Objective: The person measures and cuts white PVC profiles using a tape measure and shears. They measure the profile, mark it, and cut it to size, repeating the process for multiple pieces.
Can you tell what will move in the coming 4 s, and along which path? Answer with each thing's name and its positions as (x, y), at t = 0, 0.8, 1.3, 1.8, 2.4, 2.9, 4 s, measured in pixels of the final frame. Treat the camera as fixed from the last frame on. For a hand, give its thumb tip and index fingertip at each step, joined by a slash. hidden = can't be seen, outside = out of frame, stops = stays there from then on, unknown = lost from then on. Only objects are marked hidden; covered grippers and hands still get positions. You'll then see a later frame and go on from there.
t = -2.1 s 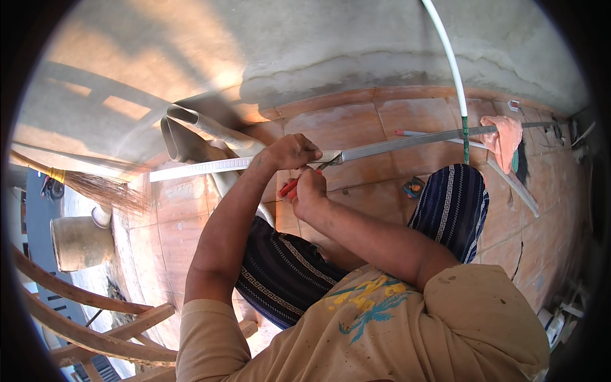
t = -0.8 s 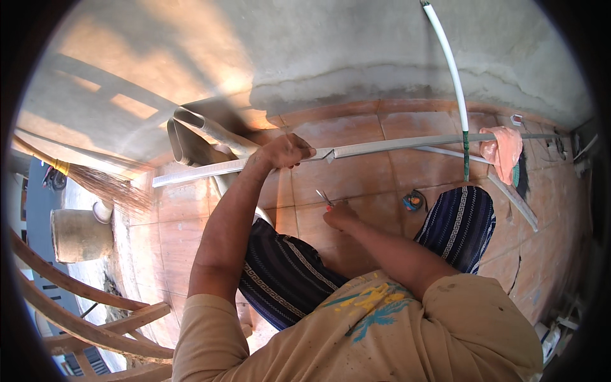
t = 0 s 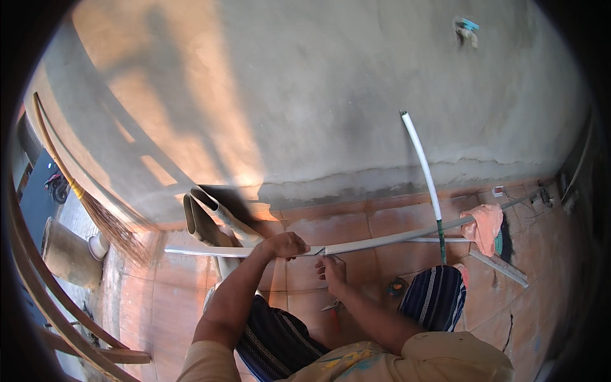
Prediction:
long silver-white profile strip: (363, 244) (364, 245) (361, 248) (359, 246) (360, 251) (354, 261) (355, 260)
small profile offcut: (322, 255) (323, 256) (326, 260) (336, 264) (315, 274) stops
left hand: (310, 249)/(300, 254) (312, 249)/(294, 256) (312, 251)/(295, 258) (315, 250)/(297, 260) (308, 271)/(300, 260) (302, 278)/(299, 268) (303, 277)/(301, 266)
right hand: (323, 256)/(321, 259) (325, 258)/(318, 257) (332, 261)/(325, 258) (332, 271)/(336, 265) (492, 268)/(484, 183) (533, 275)/(542, 214) (513, 285)/(514, 240)

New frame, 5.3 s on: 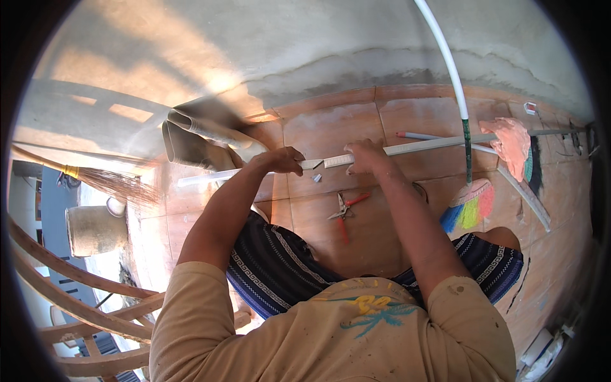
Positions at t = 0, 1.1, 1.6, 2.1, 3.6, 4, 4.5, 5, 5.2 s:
long silver-white profile strip: (391, 150) (386, 132) (381, 129) (377, 117) outside outside (373, 1) (386, 2) (392, 7)
left hand: (300, 174)/(301, 166) (301, 154)/(305, 144) (301, 153)/(302, 148) (303, 145)/(292, 139) (202, 23)/(205, 17) (199, 34)/(194, 3) (200, 62)/(195, 40) (209, 54)/(205, 35) (207, 57)/(201, 36)
right hand: (351, 168)/(349, 151) (332, 144)/(334, 140) (325, 143)/(332, 139) (320, 131)/(326, 123) outside (259, 0)/outside (266, 19)/outside (271, 23)/outside (275, 23)/(262, 6)

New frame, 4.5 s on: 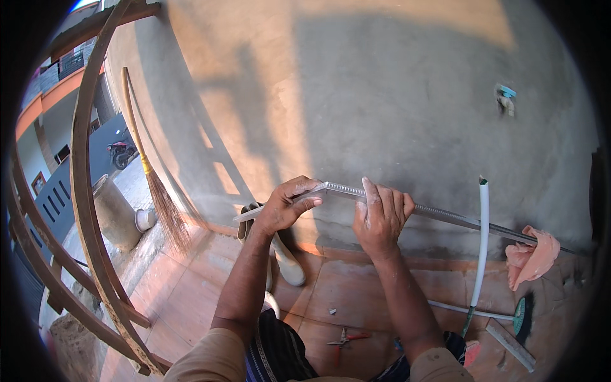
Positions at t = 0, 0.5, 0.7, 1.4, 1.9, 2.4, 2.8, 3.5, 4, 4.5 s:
long silver-white profile strip: (418, 208) (423, 211) (425, 215) (425, 213) (427, 212) (426, 214) (418, 221) (409, 231) (412, 233) (419, 234)
blue and black tape measure: (398, 344) (398, 344) (398, 344) (398, 344) (398, 344) (398, 344) (398, 344) (398, 344) (401, 334) (373, 238)
left hand: (320, 202)/(323, 186) (328, 202)/(330, 188) (326, 203)/(330, 188) (329, 205)/(330, 192) (331, 202)/(336, 192) (348, 207)/(353, 192) (349, 208)/(357, 197) (343, 219)/(349, 213) (333, 210)/(349, 214) (345, 221)/(350, 210)
right hand: (365, 200)/(366, 183) (366, 203)/(367, 189) (368, 205)/(368, 194) (366, 205)/(369, 191) (368, 206)/(368, 191) (366, 209)/(368, 195) (366, 213)/(370, 201) (378, 336)/(384, 328) (392, 332)/(398, 331) (381, 217)/(367, 227)

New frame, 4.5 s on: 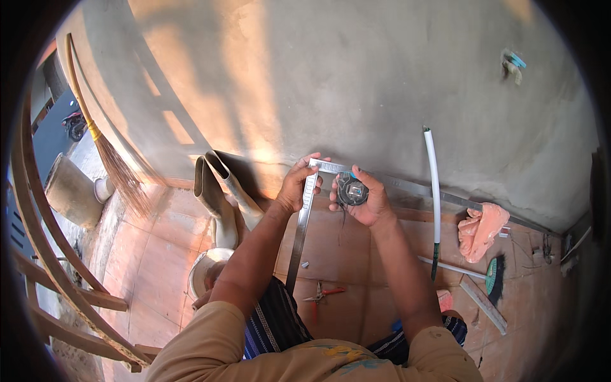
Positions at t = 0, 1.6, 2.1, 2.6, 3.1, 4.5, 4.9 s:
long silver-white profile strip: (399, 184) (376, 177) (413, 188) (411, 188) (415, 188) (412, 188) (367, 171)
blue and black tape measure: (352, 190) (383, 209) (341, 175) (335, 173) (351, 183) (345, 178) (397, 186)
left hand: (315, 167)/(319, 154) (314, 159)/(313, 154) (315, 161)/(319, 156) (324, 169)/(326, 169) (328, 177)/(325, 174) (325, 173)/(323, 170) (315, 161)/(313, 161)
right hand: (359, 164)/(342, 176) (377, 197)/(370, 196) (333, 178)/(334, 160) (330, 183)/(334, 163) (341, 193)/(339, 166) (332, 177)/(337, 165) (382, 187)/(379, 178)

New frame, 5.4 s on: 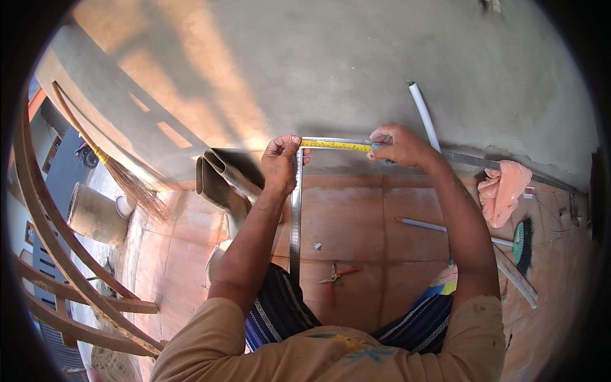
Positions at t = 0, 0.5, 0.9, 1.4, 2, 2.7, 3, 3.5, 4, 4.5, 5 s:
long silver-white profile strip: (365, 142) (388, 145) (387, 150) (385, 152) (386, 153) (384, 154) (381, 153) (397, 160) (399, 173) stops
red-handled shears: (335, 277) (335, 277) (335, 277) (335, 277) (335, 277) (335, 277) (335, 277) (335, 277) (335, 277) (337, 270) (367, 211)
blue and black tape measure: (382, 150) (406, 151) (402, 155) (401, 156) (403, 155) (401, 159) (399, 158) (399, 228) (394, 275) stops
left hand: (297, 138)/(293, 138) (294, 139)/(293, 138) (293, 141)/(294, 141) (284, 131)/(300, 142) (362, 151)/(354, 153) (363, 152)/(353, 156) (362, 150)/(351, 152) (364, 156)/(351, 158) (362, 169)/(353, 167) (355, 171)/(348, 171) (353, 172)/(346, 171)
right hand: (372, 157)/(375, 142) (398, 153)/(404, 149) (400, 155)/(402, 151) (396, 156)/(401, 154) (395, 157)/(400, 155) (395, 159)/(399, 156) (391, 158)/(396, 152) (376, 231)/(381, 227) (333, 285)/(344, 254) (335, 279)/(346, 270) (358, 213)/(358, 216)

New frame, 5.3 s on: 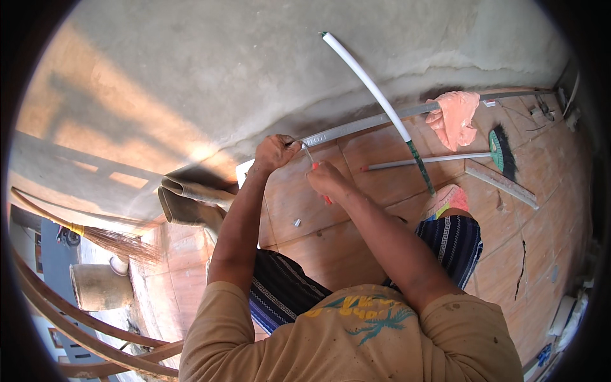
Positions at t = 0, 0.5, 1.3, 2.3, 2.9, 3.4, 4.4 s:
long silver-white profile strip: (344, 130) (349, 130) (341, 133) (341, 139) (342, 141) (341, 143) (337, 147)
red-handled shears: (316, 168) (321, 168) (314, 171) (318, 173) (321, 185) (321, 190) (314, 193)
left hand: (301, 143)/(295, 145) (306, 144)/(300, 143) (302, 149)/(296, 147) (296, 154)/(297, 151) (296, 162)/(296, 155) (293, 170)/(293, 165) (293, 176)/(291, 171)
right hand: (311, 174)/(314, 177) (314, 177)/(316, 179) (308, 175)/(311, 179) (315, 179)/(319, 180) (319, 194)/(324, 185) (314, 193)/(321, 191) (308, 196)/(314, 192)

